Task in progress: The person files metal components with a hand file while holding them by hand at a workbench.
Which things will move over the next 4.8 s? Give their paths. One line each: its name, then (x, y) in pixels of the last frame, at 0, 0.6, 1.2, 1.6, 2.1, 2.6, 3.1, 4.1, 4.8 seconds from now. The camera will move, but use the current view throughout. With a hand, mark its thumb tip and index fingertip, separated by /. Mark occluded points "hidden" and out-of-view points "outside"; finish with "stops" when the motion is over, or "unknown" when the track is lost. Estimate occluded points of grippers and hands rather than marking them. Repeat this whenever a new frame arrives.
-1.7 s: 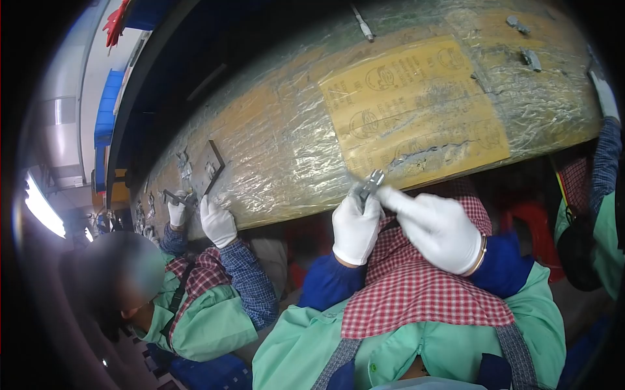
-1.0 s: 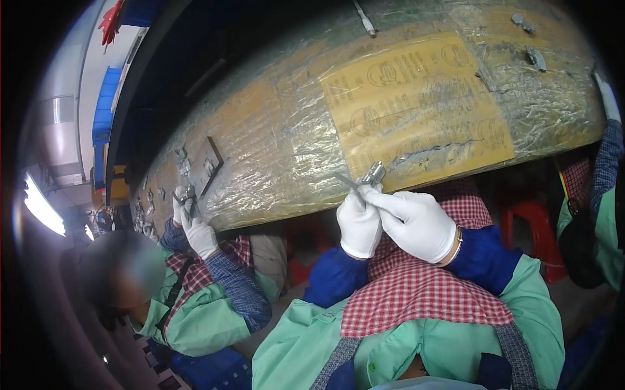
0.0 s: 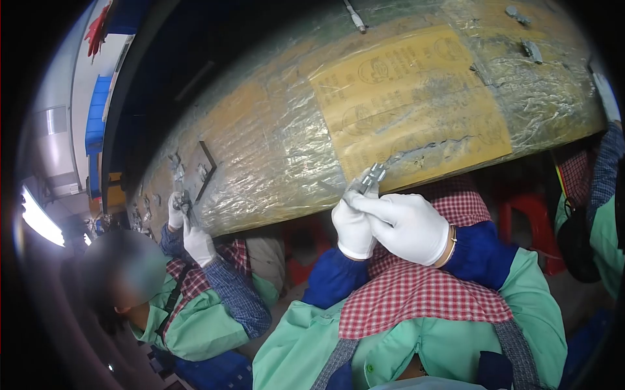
flat metal hand file: (340, 195) (344, 207) (361, 168) (357, 163) (378, 181) (410, 189) (396, 190) (370, 198) (464, 144)
gray cast metal component: (367, 180) (358, 180) (372, 172) (372, 165) (378, 175) (377, 172) (361, 173) (358, 180) (284, 174)
left hand: (368, 190)/(359, 170) (365, 185)/(363, 178) (372, 181)/(366, 182) (372, 179)/(366, 178) (374, 184)/(369, 181) (370, 182)/(365, 180) (358, 184)/(356, 180) (348, 192)/(340, 184) (282, 179)/(284, 178)
right hand: (373, 214)/(350, 196) (376, 225)/(357, 204) (398, 205)/(375, 179) (391, 198)/(371, 171) (413, 219)/(394, 190) (441, 222)/(426, 202) (429, 221)/(410, 202) (405, 222)/(386, 206) (471, 179)/(470, 146)

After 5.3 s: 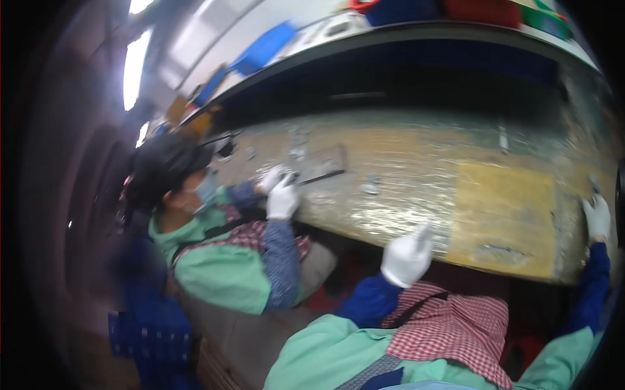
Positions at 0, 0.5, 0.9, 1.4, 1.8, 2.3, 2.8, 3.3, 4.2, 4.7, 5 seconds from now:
flat metal hand file: (519, 242) (504, 229) (502, 228) (476, 251) (471, 242) (474, 238) (481, 213) (475, 254) (476, 260) (467, 238) (493, 266)
gray cast metal component: (553, 236) (492, 260) (461, 250) (465, 249) (467, 247) (468, 248) (469, 249) (465, 253) (468, 249) (466, 249) (470, 246)
left hand: (427, 238)/(428, 221) (484, 272)/(484, 240) (464, 258)/(464, 246) (456, 254)/(459, 243) (457, 254)/(460, 244) (456, 253)/(462, 245) (460, 261)/(461, 242) (459, 260)/(459, 247) (464, 256)/(462, 245) (463, 257)/(461, 245) (465, 252)/(459, 241)
right hand: (593, 208)/(598, 202) (506, 253)/(506, 254) (497, 263)/(504, 238) (482, 283)/(486, 259) (477, 279)/(480, 250) (481, 273)/(483, 247) (486, 247)/(493, 218) (484, 290)/(486, 260) (481, 296)/(483, 268) (473, 278)/(475, 250) (494, 295)/(497, 274)

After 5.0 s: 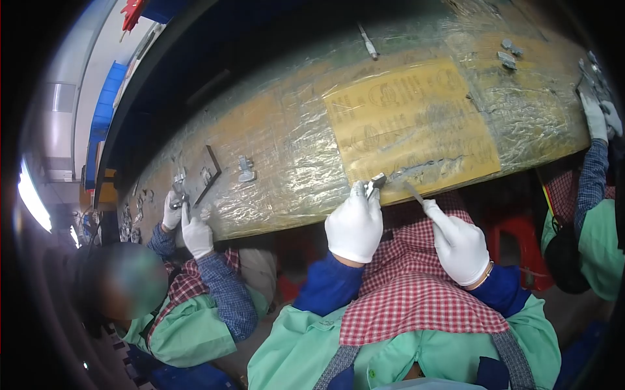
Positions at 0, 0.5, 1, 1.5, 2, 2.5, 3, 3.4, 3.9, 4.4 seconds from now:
flat metal hand file: (415, 194) (385, 188) (369, 159) (361, 160) (369, 163) (381, 204) (352, 197) (354, 196) (350, 196) (377, 180)
gray cast metal component: (374, 184) (367, 184) (370, 185) (373, 190) (379, 196) (373, 197) (373, 195) (376, 194) (372, 193) (380, 182)
left hand: (373, 193)/(361, 184) (369, 191)/(356, 195) (376, 188)/(363, 190) (381, 191)/(375, 181) (383, 201)/(385, 198) (374, 203)/(380, 204) (375, 206)/(375, 199) (376, 205)/(375, 199) (378, 204)/(374, 191) (380, 192)/(377, 193)
right hand: (435, 224)/(424, 201) (423, 218)/(404, 194) (404, 186)/(386, 159) (393, 194)/(385, 156) (393, 196)/(390, 162) (413, 234)/(394, 210) (387, 222)/(371, 204) (386, 224)/(371, 204) (383, 223)/(367, 206) (409, 218)/(393, 189)

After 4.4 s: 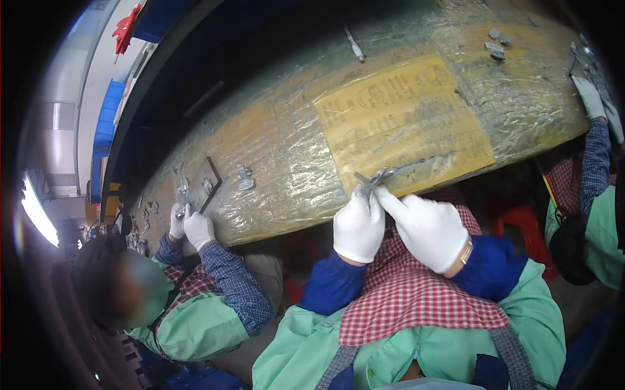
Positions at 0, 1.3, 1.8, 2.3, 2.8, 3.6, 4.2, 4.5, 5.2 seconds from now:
flat metal hand file: (366, 181) (359, 176) (410, 180) (414, 165) (450, 90) (412, 134) (386, 169) (372, 187) (376, 164)
gray cast metal component: (373, 181) (378, 179) (352, 196) (265, 175) stops
gray cast metal component: (495, 50) (495, 50) (495, 50) (495, 50) (495, 50) (419, 159) (359, 190) (358, 187) (366, 186)
left hand: (372, 192)/(369, 194) (374, 192)/(370, 193) (338, 203)/(352, 196) (255, 191)/(274, 174) (332, 192)/(329, 180) (395, 206)/(372, 171) (360, 193)/(351, 183) (358, 195)/(352, 180) (358, 194)/(359, 180)
right hand: (400, 216)/(381, 190) (395, 210)/(375, 186) (438, 211)/(422, 193) (439, 193)/(425, 175) (468, 117)/(467, 100) (426, 164)/(429, 161) (410, 201)/(403, 166) (401, 216)/(387, 187) (404, 198)/(387, 171)

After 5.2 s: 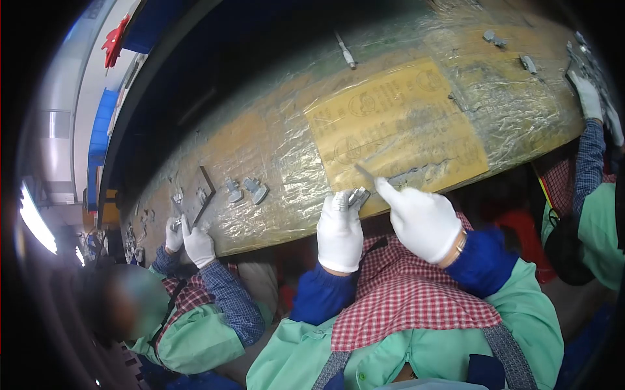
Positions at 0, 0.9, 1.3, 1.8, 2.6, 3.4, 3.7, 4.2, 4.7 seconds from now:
flat metal hand file: (367, 175) (336, 179) (368, 215) (351, 197) (397, 218) (389, 208) (340, 199) (341, 180) (354, 212)
gray cast metal component: (357, 198) (356, 210) (355, 209) (358, 205) (360, 206) (351, 211) (353, 216) (351, 207) (354, 203)
left hand: (350, 205)/(351, 191) (360, 215)/(351, 200) (364, 215)/(354, 205) (364, 213)/(355, 205) (364, 210)/(352, 201) (352, 211)/(341, 208) (364, 217)/(356, 210) (358, 209)/(361, 204) (356, 214)/(361, 209)
right hand: (397, 209)/(379, 182) (371, 206)/(358, 174) (402, 240)/(382, 218) (383, 230)/(370, 205) (425, 246)/(407, 224) (404, 236)/(403, 203) (356, 226)/(360, 203) (370, 210)/(364, 187) (381, 234)/(365, 217)

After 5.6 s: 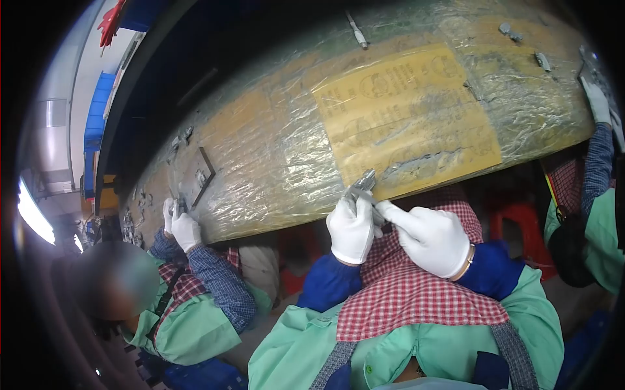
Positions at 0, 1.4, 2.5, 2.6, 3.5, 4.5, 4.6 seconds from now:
flat metal hand file: (367, 197) (375, 172) (398, 184) (384, 198) (330, 217) hidden hidden
gray cast metal component: (362, 184) (382, 173) (331, 185) (340, 185) (353, 194) (245, 199) (245, 199)
left hand: (366, 194)/(369, 194) (380, 183)/(374, 184) (327, 195)/(341, 195) (338, 194)/(349, 194) (355, 202)/(353, 193) (306, 186)/(314, 173) (305, 184)/(314, 171)
right hand: (402, 226)/(382, 207) (409, 210)/(393, 183) (424, 215)/(409, 201) (410, 224)/(396, 212) (359, 232)/(343, 219) (492, 27)/(494, 27) (499, 26)/(493, 25)

